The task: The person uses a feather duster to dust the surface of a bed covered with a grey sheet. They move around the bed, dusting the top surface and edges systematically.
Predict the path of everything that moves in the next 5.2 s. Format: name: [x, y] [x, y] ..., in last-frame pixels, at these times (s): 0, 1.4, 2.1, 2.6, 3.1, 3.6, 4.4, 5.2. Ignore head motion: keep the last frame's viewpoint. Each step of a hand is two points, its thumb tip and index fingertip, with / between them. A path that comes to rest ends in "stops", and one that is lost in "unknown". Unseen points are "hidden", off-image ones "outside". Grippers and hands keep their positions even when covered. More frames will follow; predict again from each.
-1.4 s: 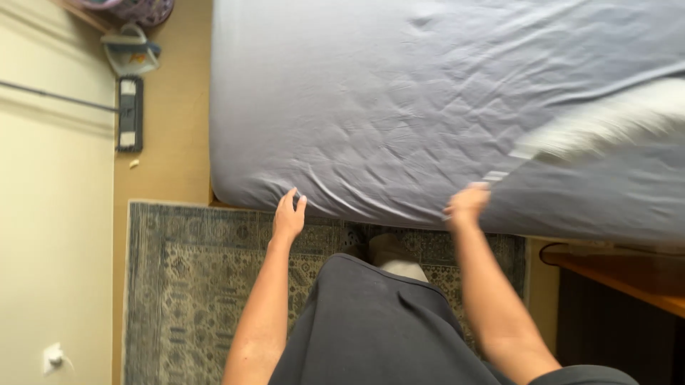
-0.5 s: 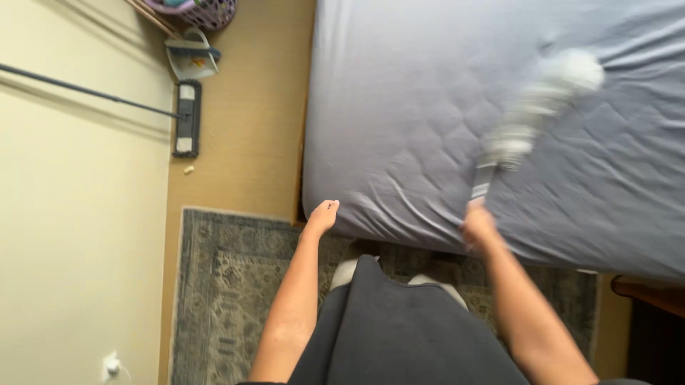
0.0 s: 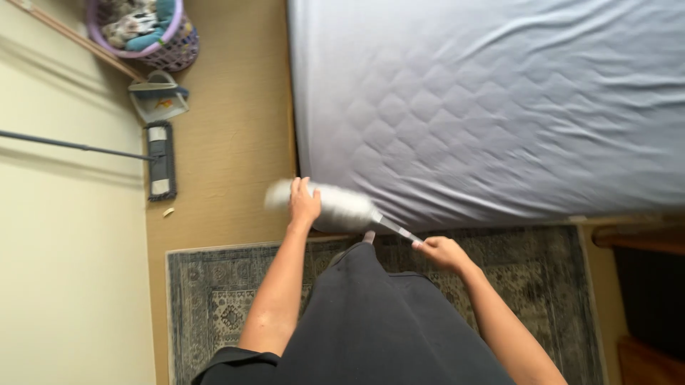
white feather duster: [342, 207] [318, 137] [336, 36] [387, 92] [388, 28] outside outside outside
left hand: [317, 190]/[306, 177] [118, 162]/[116, 148] [228, 7]/outside outside outside outside outside outside
right hand: [414, 251]/[426, 260] [279, 196]/[275, 197] [302, 100]/[303, 109] [329, 79]/[332, 83] [303, 47]/[300, 54] outside outside outside

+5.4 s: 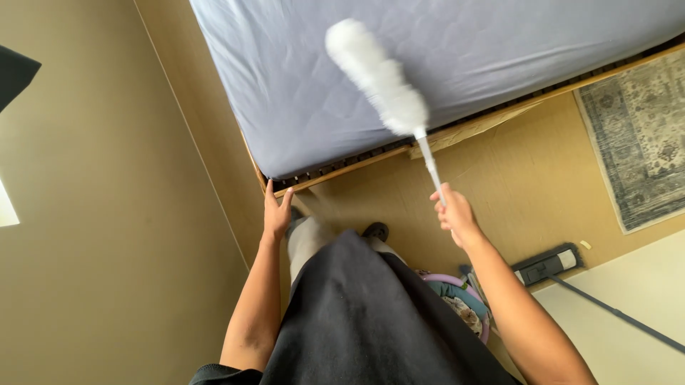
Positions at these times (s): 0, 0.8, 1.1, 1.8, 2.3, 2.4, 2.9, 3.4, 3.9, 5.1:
white feather duster: [391, 96] [245, 63] [282, 54] outside [376, 0] [369, 24] outside outside outside outside
left hand: [290, 188]/[268, 179] [183, 171]/[164, 147] [186, 135]/[170, 114] [188, 19]/[179, 13] [233, 11]/outside [237, 6]/outside outside outside outside outside
right hand: [440, 190]/[433, 203] [274, 158]/[267, 174] [268, 136]/[260, 152] [258, 70]/[263, 90] [329, 88]/[318, 106] [303, 90]/[303, 107] [283, 17]/[278, 45] [222, 43]/[223, 60] [220, 48]/[228, 55] outside

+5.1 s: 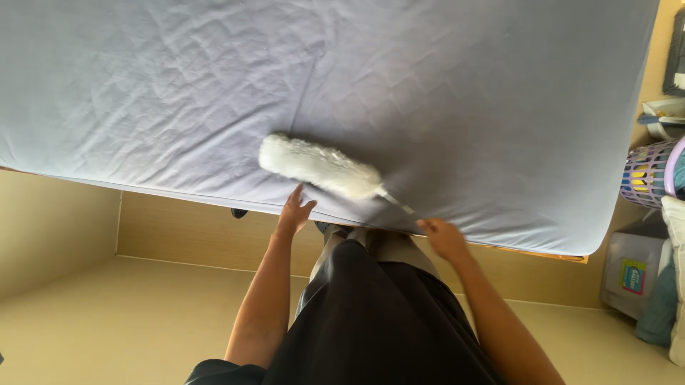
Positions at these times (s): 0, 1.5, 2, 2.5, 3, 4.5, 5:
white feather duster: [338, 174] [292, 102] [357, 49] [260, 143] [254, 203] [375, 55] [105, 138]
left hand: [315, 201]/[299, 183] [239, 158]/[239, 159] [225, 141]/[227, 140] [228, 173]/[228, 171] [250, 233]/[238, 216] [130, 131]/[123, 109] [117, 153]/[96, 132]
right hand: [419, 221]/[424, 226] [326, 195]/[333, 195] [338, 145]/[335, 157] [322, 207]/[325, 222] [322, 265]/[331, 264] [354, 131]/[349, 125] [195, 158]/[197, 160]

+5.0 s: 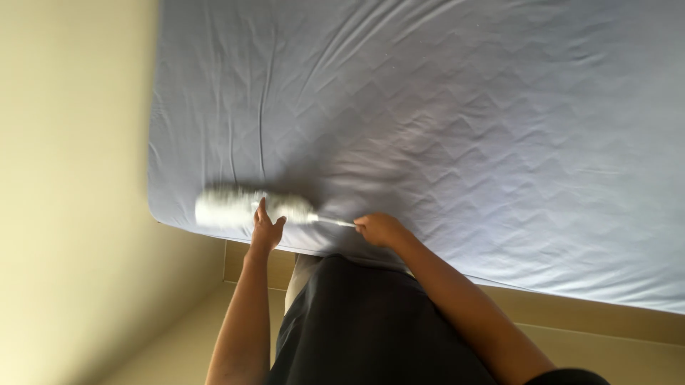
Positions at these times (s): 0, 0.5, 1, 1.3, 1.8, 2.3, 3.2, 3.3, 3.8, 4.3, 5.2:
white feather duster: [278, 209] [484, 96] [181, 191] [334, 56] [250, 16] outside [232, 97] [209, 148] [459, 189] [375, 188] [469, 225]
left hand: [285, 219]/[262, 199] [231, 194]/[213, 179] [148, 169]/[150, 167] [159, 154]/[157, 151] [174, 116]/[160, 112] [184, 120]/[162, 102] [171, 189]/[161, 186] [172, 194]/[164, 192] [230, 241]/[209, 223] [256, 243]/[236, 223] [267, 248]/[249, 227]
right hand: [360, 225]/[357, 224] [443, 165]/[438, 160] [255, 198]/[264, 194] [330, 147]/[328, 148] [271, 92]/[275, 97] [309, 29]/[313, 28] [268, 179]/[271, 185] [266, 217]/[274, 223] [457, 287]/[458, 286] [360, 290]/[364, 286] [421, 304]/[416, 305]

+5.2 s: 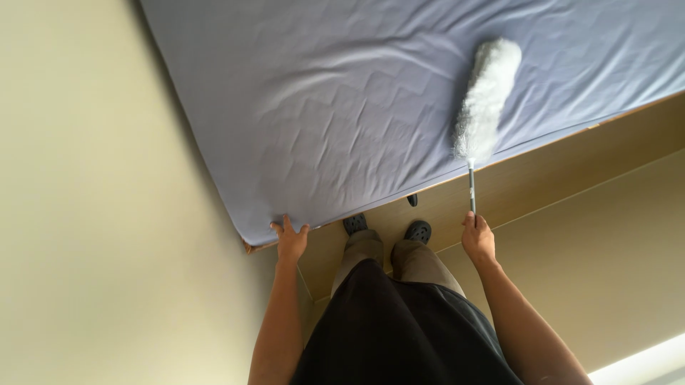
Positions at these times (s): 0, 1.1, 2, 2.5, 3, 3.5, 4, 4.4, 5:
white feather duster: [481, 120] [498, 141] [492, 154] [610, 66] outside outside outside outside outside
left hand: [306, 225]/[282, 215] [349, 231]/[325, 207] [445, 181]/[423, 154] [438, 171]/[411, 144] [635, 55]/[612, 49] [672, 126]/[638, 104] [663, 100]/[625, 87] outside outside
right hand: [469, 213]/[465, 222] [507, 234]/[502, 237] [553, 235]/[548, 230] [635, 156]/[624, 156] outside outside outside outside outside

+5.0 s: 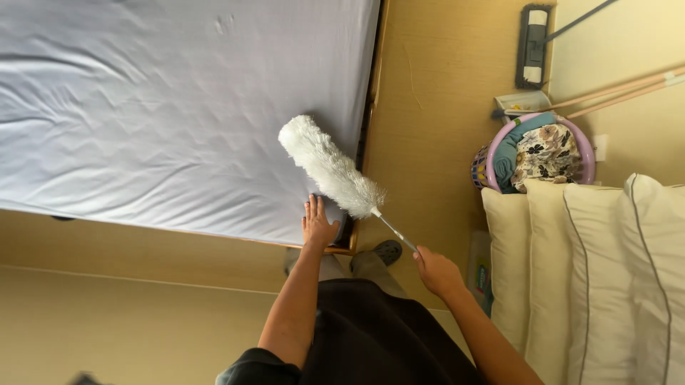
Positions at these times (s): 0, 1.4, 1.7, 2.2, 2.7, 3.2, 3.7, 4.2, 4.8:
white feather duster: [344, 182] outside [330, 51] outside outside outside outside outside outside
left hand: [337, 224]/[318, 196] [355, 88]/[335, 90] [364, 82]/[344, 96] [384, 92]/[363, 111] [371, 84]/[344, 101] outside outside outside outside
right hand: [416, 255]/[418, 252] [429, 31]/[425, 28] [416, 18]/[416, 22] outside outside outside outside outside outside

